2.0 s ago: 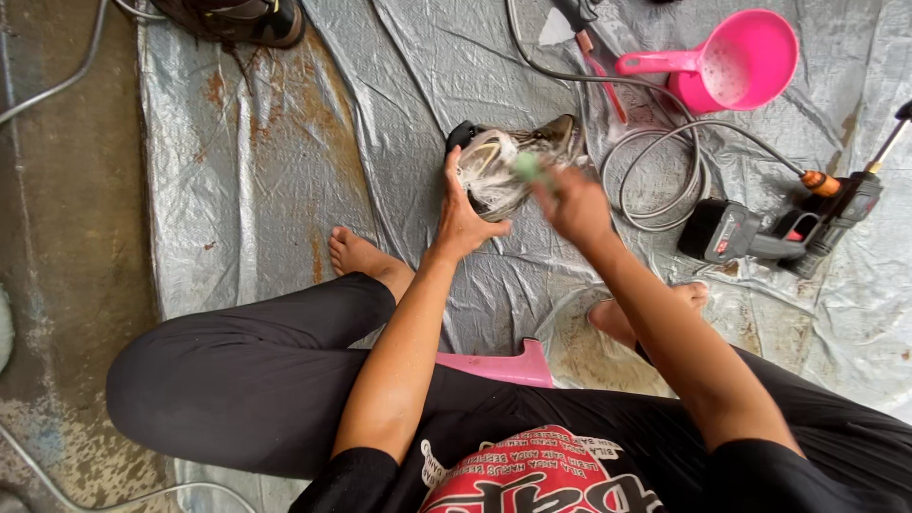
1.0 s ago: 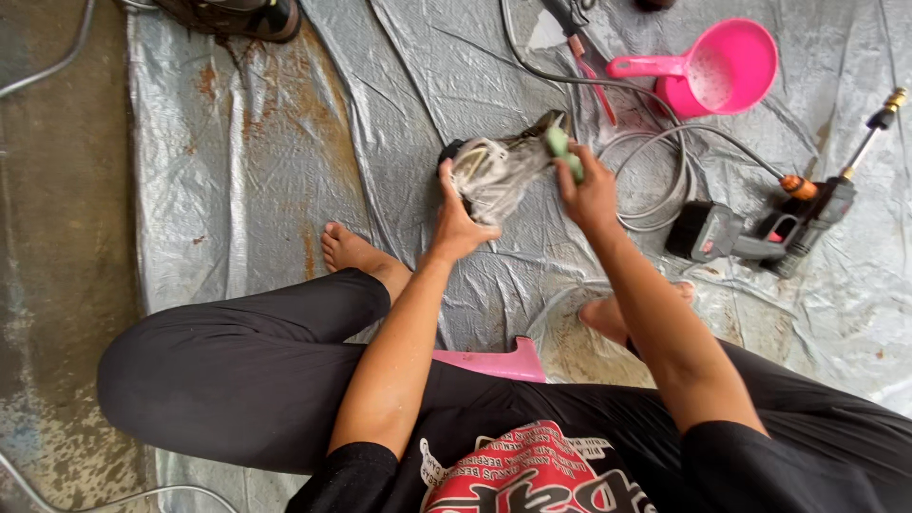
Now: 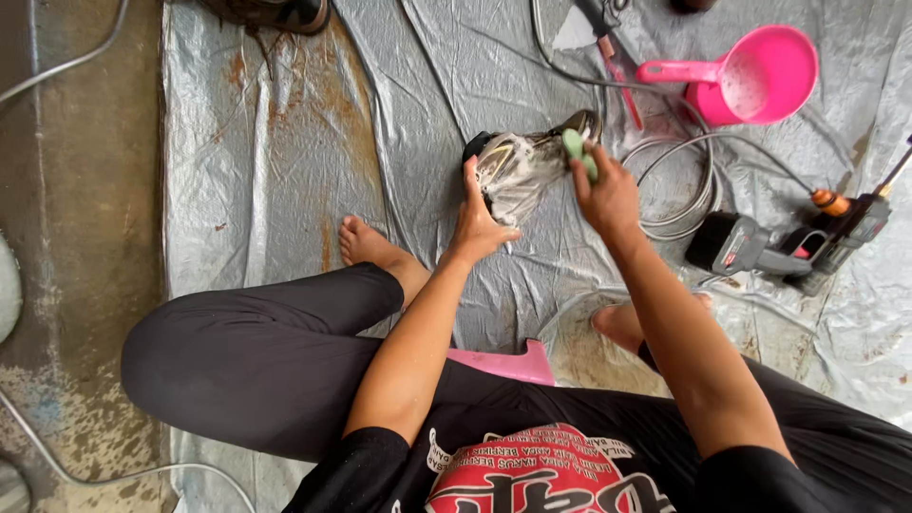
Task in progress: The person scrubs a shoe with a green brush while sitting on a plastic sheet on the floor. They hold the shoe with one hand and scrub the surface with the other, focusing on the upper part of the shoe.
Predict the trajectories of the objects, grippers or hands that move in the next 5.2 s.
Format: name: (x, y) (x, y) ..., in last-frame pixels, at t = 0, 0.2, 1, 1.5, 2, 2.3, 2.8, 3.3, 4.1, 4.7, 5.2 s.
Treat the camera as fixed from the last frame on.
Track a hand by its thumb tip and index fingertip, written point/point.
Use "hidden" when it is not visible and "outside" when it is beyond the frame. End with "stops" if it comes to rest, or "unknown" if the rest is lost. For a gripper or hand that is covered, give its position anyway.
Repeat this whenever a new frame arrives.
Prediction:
soapy hiking boot: (523, 170) (531, 164) (544, 173) (543, 166) (521, 167) (523, 165) (538, 154) (525, 133) (542, 148) (546, 153) (546, 124)
green scrub brush: (577, 151) (514, 219) (599, 160) (518, 225) (569, 167) (575, 154) (505, 216) (529, 173) (577, 95) (588, 104) (521, 149)
left hand: (520, 236)/(475, 157) (523, 238)/(479, 158) (525, 247)/(504, 162) (525, 245)/(493, 162) (524, 228)/(469, 156) (520, 228)/(469, 159) (526, 214)/(477, 138) (540, 198)/(504, 116) (566, 193)/(523, 122) (562, 201)/(514, 141) (534, 197)/(507, 138)
right hand: (566, 167)/(575, 149) (516, 243)/(517, 217) (587, 169)/(602, 158) (523, 254)/(524, 234) (560, 187)/(571, 164) (564, 175)/(574, 152) (511, 237)/(507, 214) (532, 194)/(538, 173) (570, 106)/(581, 103) (570, 123)/(585, 107) (523, 176)/(534, 167)

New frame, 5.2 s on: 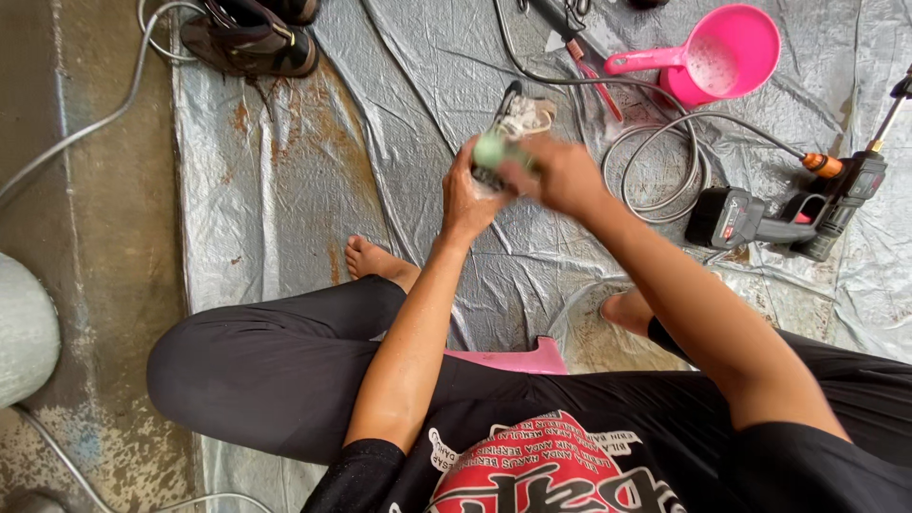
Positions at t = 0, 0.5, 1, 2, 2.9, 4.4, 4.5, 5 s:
soapy hiking boot: (519, 125) (487, 161) (489, 179) (500, 188) (492, 182) (501, 191) (500, 187) (497, 184)
green scrub brush: (497, 151) (506, 140) (500, 138) (529, 175) (481, 218) (560, 176) (550, 180) (488, 218)
left hand: (518, 195)/(485, 144) (512, 217)/(469, 152) (512, 205)/(465, 164) (457, 169)/(469, 181) (461, 169)/(468, 194) (457, 179)/(465, 202) (463, 177)/(466, 196) (446, 183)/(457, 203)
right hand: (502, 176)/(512, 166) (500, 165)/(511, 151) (492, 144)/(506, 143) (519, 187)/(536, 181) (482, 237)/(487, 225) (547, 181)/(560, 178) (539, 193)/(554, 187) (493, 234)/(500, 223)

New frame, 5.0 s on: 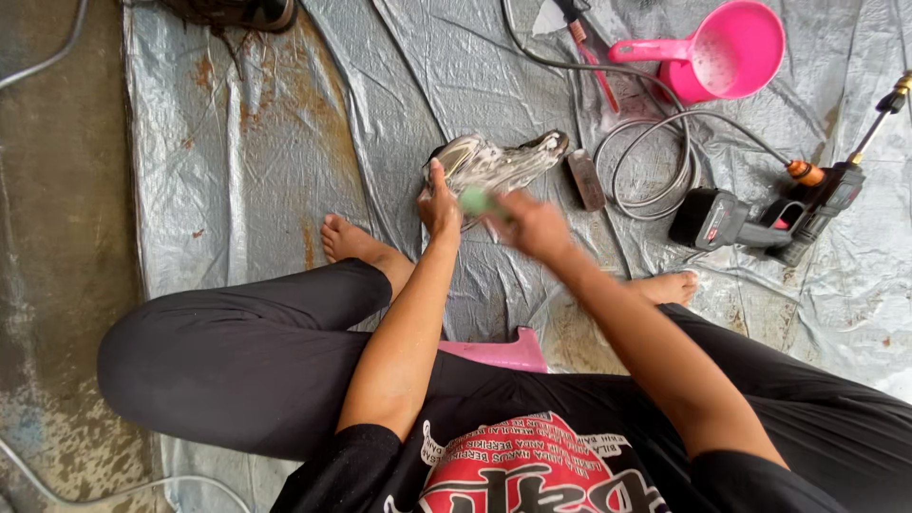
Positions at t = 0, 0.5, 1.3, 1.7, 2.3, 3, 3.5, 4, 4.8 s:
soapy hiking boot: (492, 168) (493, 172) (487, 174) (488, 167) (507, 177) (489, 177) (495, 209) (514, 213) (515, 216)
green scrub brush: (482, 204) (580, 162) (520, 163) (494, 179) (575, 161) (559, 181) (558, 150) (715, 57) (536, 190)
left hand: (438, 164)/(448, 185) (442, 159)/(450, 186) (436, 162)/(449, 185) (437, 165)/(449, 186) (475, 168)/(472, 188) (468, 196)/(438, 166) (485, 202)/(466, 206) (508, 227)/(489, 213) (471, 173)/(508, 199)
right hand: (486, 221)/(494, 209) (566, 170)/(582, 168) (511, 190)/(528, 175) (491, 209)/(502, 190) (559, 168)/(575, 166) (535, 176)/(558, 181) (535, 170)/(566, 135) (733, 66)/(718, 78) (535, 215)/(530, 187)

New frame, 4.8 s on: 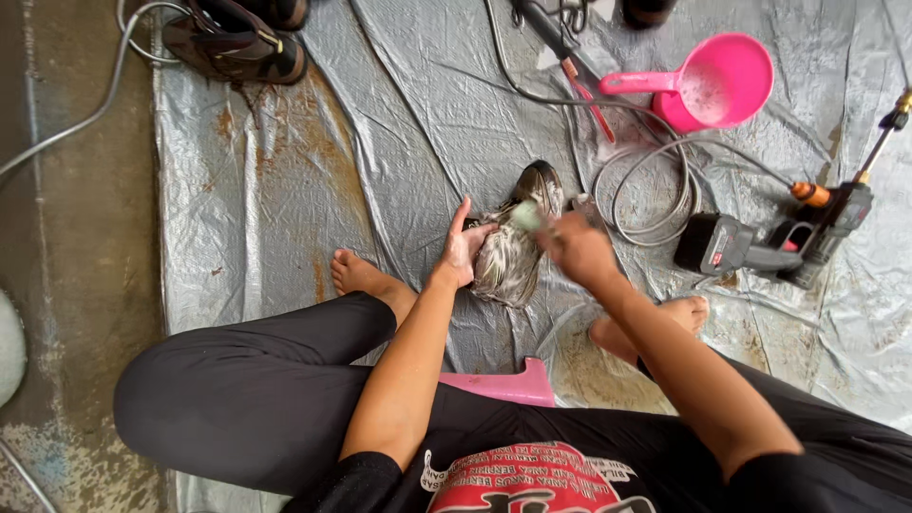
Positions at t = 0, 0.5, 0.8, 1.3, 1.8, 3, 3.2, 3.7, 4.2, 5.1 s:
soapy hiking boot: (514, 242) (512, 224) (512, 227) (503, 229) (491, 181) (520, 169) (496, 174) (483, 192) (473, 204) (470, 203)
green scrub brush: (532, 218) (498, 243) (500, 240) (502, 296) (583, 183) (602, 172) (534, 200) (497, 235) (469, 263) (529, 236)
left hand: (470, 202)/(508, 225) (473, 200)/(501, 224) (490, 219)/(507, 230) (499, 225)/(503, 226) (460, 174)/(510, 159) (507, 162)/(539, 159) (521, 165)/(521, 178) (483, 247)/(471, 188) (462, 273)/(449, 196) (506, 134)/(475, 130)
right hand: (532, 241)/(526, 215) (500, 257)/(500, 236) (500, 259)/(503, 236) (508, 311)/(501, 294) (551, 217)/(569, 195) (576, 202)/(593, 185) (531, 223)/(547, 207) (498, 256)/(501, 231) (483, 271)/(473, 247) (502, 263)/(531, 238)

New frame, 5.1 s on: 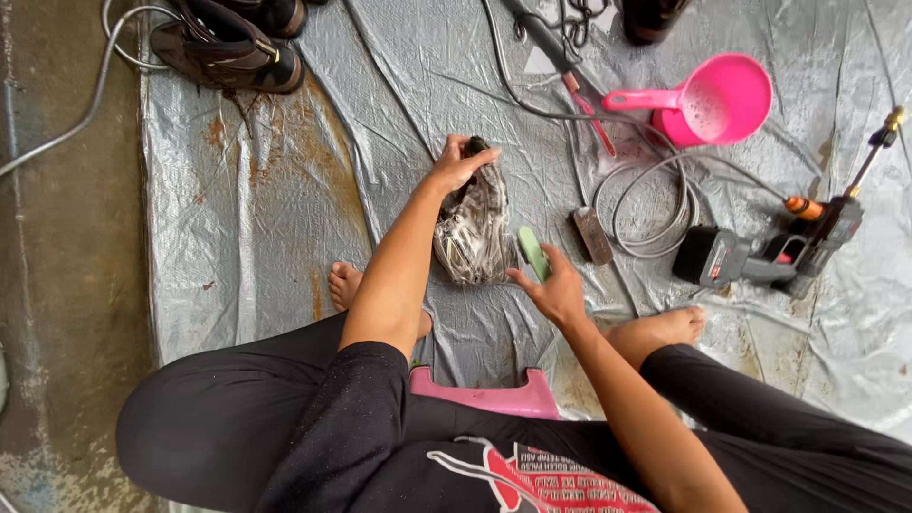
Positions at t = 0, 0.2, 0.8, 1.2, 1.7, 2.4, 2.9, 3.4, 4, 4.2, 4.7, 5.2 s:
soapy hiking boot: (473, 221) (483, 220) (504, 212) (519, 209) (519, 224) (508, 224) (498, 215) (521, 214) (529, 212) (523, 216) (506, 222) (506, 212)
green scrub brush: (532, 254) (525, 252) (742, 82) (651, 121) (537, 168) (544, 187) (521, 181) (487, 198) (505, 182) (478, 200) (535, 179) (534, 177)
left hand: (511, 153)/(477, 147) (526, 154)/(492, 134) (503, 139)/(471, 148) (524, 134)/(489, 156) (506, 165)/(508, 184) (474, 177)/(488, 185) (460, 182)/(477, 178) (465, 191)/(485, 189) (467, 181)/(486, 186) (462, 177)/(478, 180) (468, 177)/(483, 178) (461, 179)/(482, 180)
right hand: (506, 281)/(533, 255) (497, 279)/(526, 253) (726, 88)/(741, 93) (689, 116)/(712, 129) (540, 203)/(545, 183) (533, 210)/(537, 198) (504, 213)/(510, 201) (496, 220)/(504, 204) (501, 215)/(507, 201) (499, 214)/(506, 196) (520, 197)/(528, 187) (506, 207)/(516, 196)

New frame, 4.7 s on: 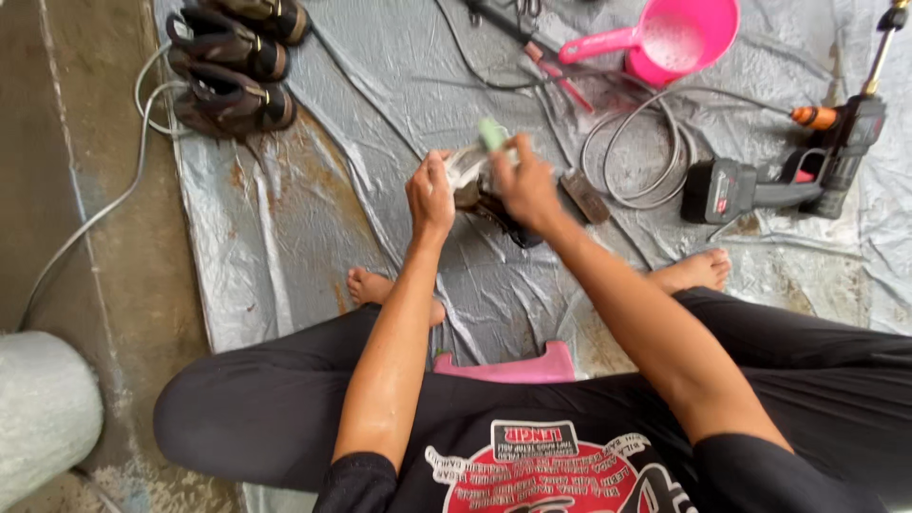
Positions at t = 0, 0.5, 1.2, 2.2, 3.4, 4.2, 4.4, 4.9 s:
soapy hiking boot: (480, 188) (479, 179) (468, 173) (476, 176) (485, 174) (498, 170) stops
green scrub brush: (494, 140) (494, 138) (467, 133) (475, 136) (503, 135) (473, 157) (479, 137) (490, 150)
left hand: (432, 152)/(452, 152) (426, 156)/(450, 154) (428, 155)/(447, 154) (437, 143)/(457, 145) (443, 136)/(465, 139) (447, 144)/(464, 147) (439, 143)/(461, 141) (433, 146)/(454, 128)
right hand: (481, 159)/(492, 150) (472, 172)/(484, 161) (468, 167)/(475, 151) (476, 162)/(484, 153) (489, 146)/(500, 145) (475, 185)/(483, 165) (487, 162)/(494, 160) (484, 162)/(496, 167)

